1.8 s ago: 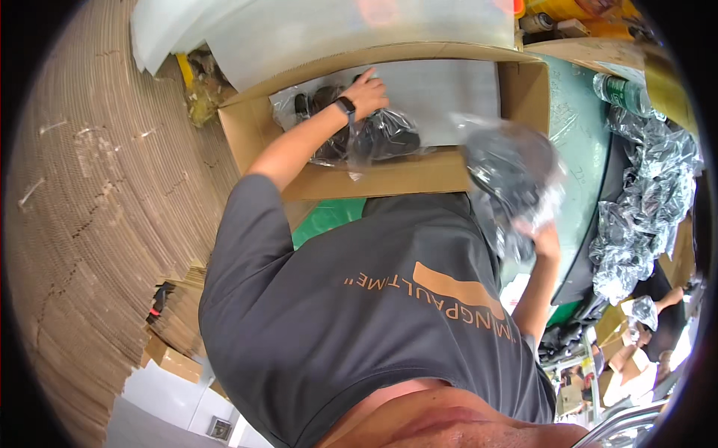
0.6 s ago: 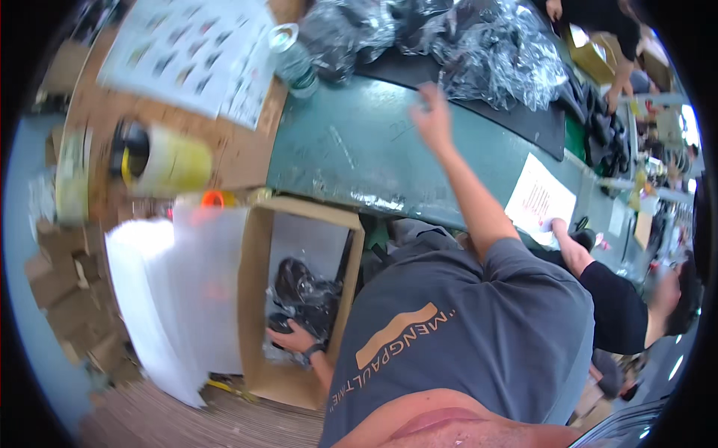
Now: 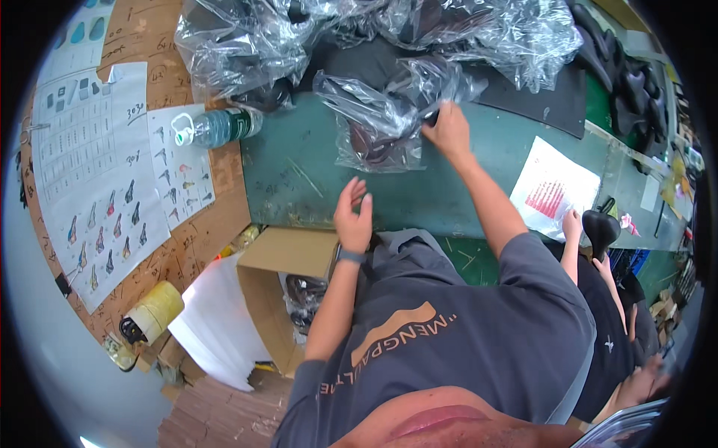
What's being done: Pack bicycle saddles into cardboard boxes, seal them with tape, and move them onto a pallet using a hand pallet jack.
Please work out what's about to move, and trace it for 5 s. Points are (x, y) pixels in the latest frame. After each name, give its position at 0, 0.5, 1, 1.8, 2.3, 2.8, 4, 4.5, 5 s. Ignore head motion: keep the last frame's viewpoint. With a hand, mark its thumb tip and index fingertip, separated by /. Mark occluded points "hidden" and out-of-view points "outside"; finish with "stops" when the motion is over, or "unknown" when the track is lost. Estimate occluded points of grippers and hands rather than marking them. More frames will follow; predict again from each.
black saddle in plastic bag: (378, 140) (408, 207) (403, 181) (334, 266) (326, 270) (310, 289) hidden hidden hidden
black saddle in plastic bag: (395, 103) (354, 179) (393, 124) (289, 266) (313, 221) (294, 265) stops
black saddle in plastic bag: hidden hidden hidden hidden hidden hidden (382, 184) (304, 283) (322, 313)
black saddle in plastic bag: hidden hidden hidden hidden hidden hidden (487, 34) (296, 278) (333, 329)
left hand: (368, 196)/(356, 178) (426, 221)/(420, 195) (400, 213)/(379, 200) (315, 256)/(315, 252) (330, 277)/(311, 270) (311, 289)/(289, 284) (391, 217)/(368, 201) (318, 326)/(299, 319) (327, 329)/(319, 336)
right hand: (426, 123)/(441, 107) (359, 161)/(326, 159) (420, 145)/(415, 107) (314, 280)/(318, 254) (336, 233)/(338, 218) (315, 181)/(312, 164) (532, 8)/(552, 10) (326, 285)/(307, 273) (319, 324)/(320, 324)

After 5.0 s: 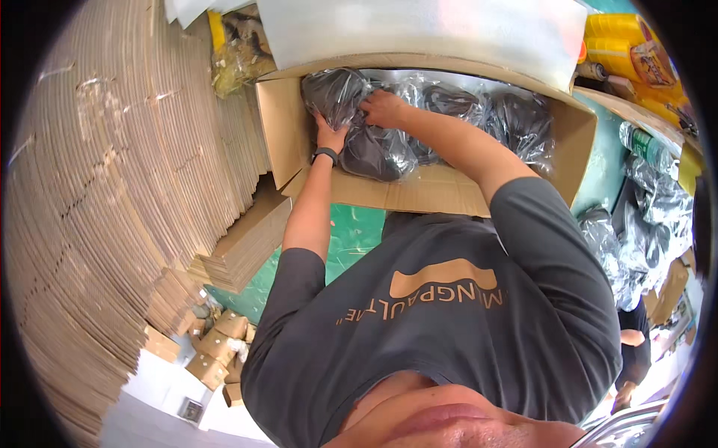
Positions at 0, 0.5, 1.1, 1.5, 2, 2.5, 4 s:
black saddle in plastic bag: hidden (604, 215) (563, 191) (601, 218) (571, 167) (415, 99) hidden
black saddle in plastic bag: hidden (609, 260) (596, 239) (571, 252) (616, 237) (467, 158) hidden
left hand: (346, 126)/(315, 109) (361, 120)/(339, 99) (551, 214)/(533, 189) (585, 219)/(584, 225) (535, 219)/(537, 204) (427, 131)/(423, 134) (590, 233)/(607, 223)
right hand: (375, 121)/(373, 120) (562, 165)/(575, 150) (572, 240)/(587, 246) (554, 249)/(558, 249) (593, 259)/(600, 237) (466, 127)/(458, 129) (597, 249)/(599, 256)

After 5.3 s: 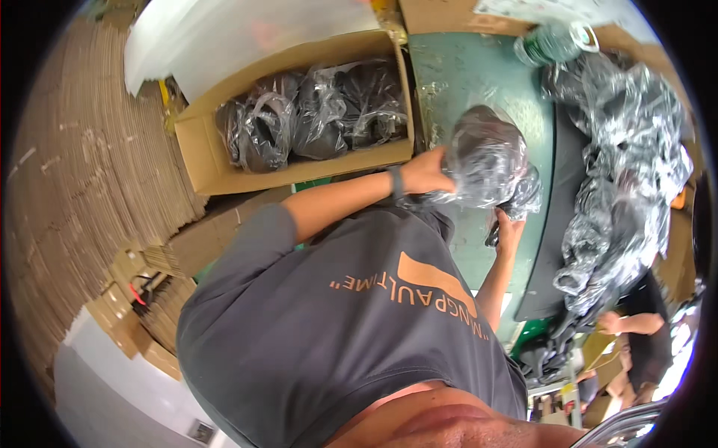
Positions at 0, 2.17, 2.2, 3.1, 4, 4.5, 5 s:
black saddle in plastic bag: (485, 157) (356, 85) (357, 84) (345, 79) (359, 83) (359, 83) hidden
black saddle in plastic bag: (519, 196) (391, 121) (390, 120) (387, 115) (357, 125) (357, 125) hidden
long cardboard box: (297, 114) (297, 114) (297, 114) (297, 114) (292, 135) (285, 120) (284, 116)
left hand: (449, 184)/(450, 151) (366, 111)/(337, 101) (367, 111)/(337, 102) (360, 102)/(326, 99) (233, 122)/(221, 126) (241, 176)/(239, 147) (267, 118)/(254, 99)
right hand: (498, 211)/(517, 200) (391, 93)/(378, 100) (390, 93)/(376, 99) (374, 96)/(364, 102) (377, 75)/(408, 60) (346, 152)/(362, 116) (301, 120)/(306, 88)

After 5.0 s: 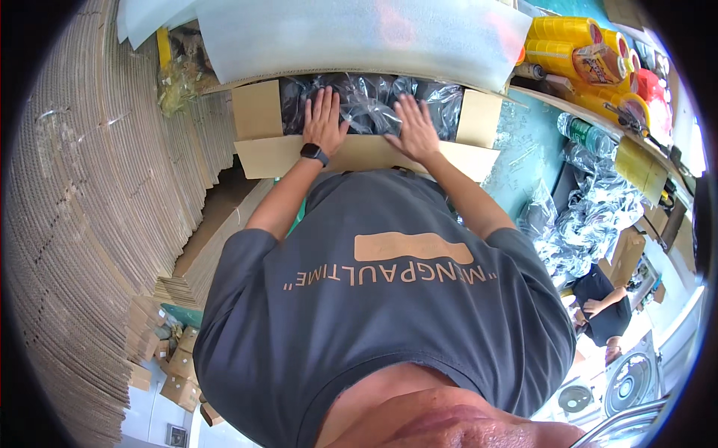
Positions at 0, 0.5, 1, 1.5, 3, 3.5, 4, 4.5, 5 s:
long cardboard box: (368, 125) (369, 126) (364, 127) (367, 131) (370, 148) stops
white foam sheet: (361, 39) (361, 39) (361, 39) (361, 39) (361, 39) (372, 38) (179, 143) outside (175, 2)
left hand: (343, 121)/(332, 93) (347, 112)/(331, 86) (357, 111)/(346, 86) (338, 135)/(332, 105) (358, 143)/(357, 96) (359, 151)/(374, 105) unknown
right hand: (388, 136)/(401, 102) (383, 125)/(393, 94) (389, 107)/(389, 83) (396, 143)/(411, 102) (397, 149)/(410, 130) (392, 74)/(384, 60) unknown

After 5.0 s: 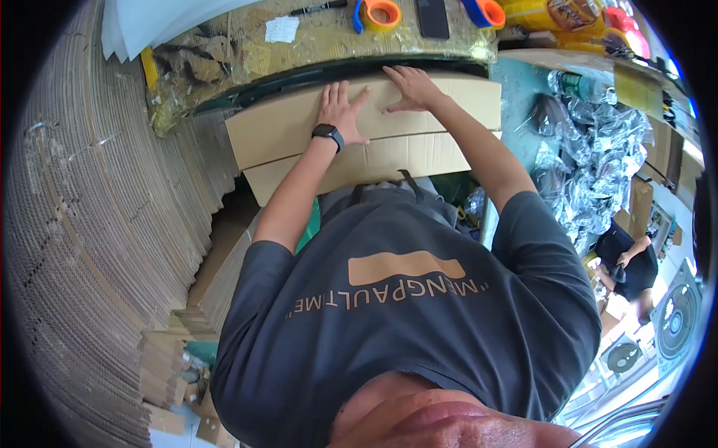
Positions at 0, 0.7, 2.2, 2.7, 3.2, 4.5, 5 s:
long cardboard box: (370, 137) (370, 137) (365, 130) (363, 127) (348, 145) (341, 143) (341, 143)
orange and blue tape dispenser: (377, 13) (364, 3) (384, 188) (390, 198) (418, 198) (237, 146) (239, 145)
left hand: (365, 139)/(369, 88) (361, 142)/(364, 89) (358, 124)/(346, 71) (358, 131)/(350, 101) (377, 132)/(357, 108) (204, 140)/(202, 139) (227, 120)/(230, 130)
right hand: (386, 107)/(388, 69) (352, 13)/(370, 4) (382, 197)/(388, 184) (389, 188)/(396, 180) (414, 197)/(418, 179) (249, 157)/(241, 144) (248, 158)/(248, 147)

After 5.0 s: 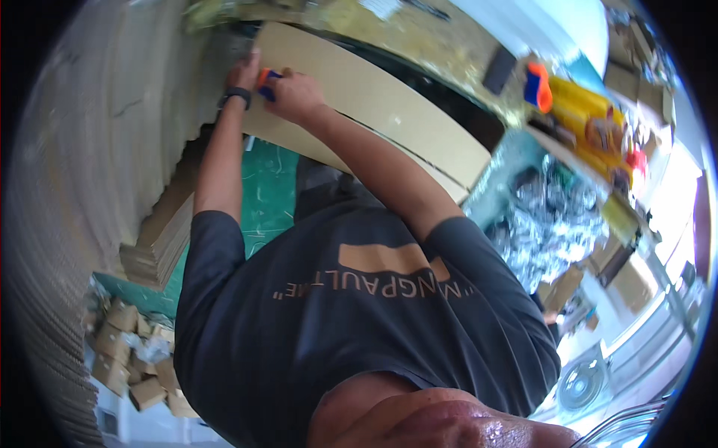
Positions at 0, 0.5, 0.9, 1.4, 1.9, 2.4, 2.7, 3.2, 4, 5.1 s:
orange and blue tape dispenser: (270, 85) (457, 188) (448, 177) (428, 177) (416, 164) (441, 212) (406, 163) (461, 38) stops
small white label: (374, 0) (374, 0) (374, 0) (374, 0) (374, 0) (374, 0) (374, 0) (374, 0) (372, 3) (449, 234)
left hand: (257, 51)/(249, 61) (455, 140)/(458, 121) (444, 156)/(465, 127) (426, 169)/(451, 135) (363, 109)/(336, 89) (354, 107)/(326, 88) (327, 97)/(303, 76) (253, 51)/(222, 46) (248, 54)/(220, 49) (452, 234)/(450, 231)
right hand: (271, 103)/(275, 91) (465, 208)/(465, 192) (456, 196)/(456, 181) (437, 192)/(438, 183) (432, 162)/(426, 158) (462, 205)/(452, 206) (434, 157)/(421, 152) (440, 29)/(444, 18) (367, 12)/(373, 9) (458, 246)/(455, 242)

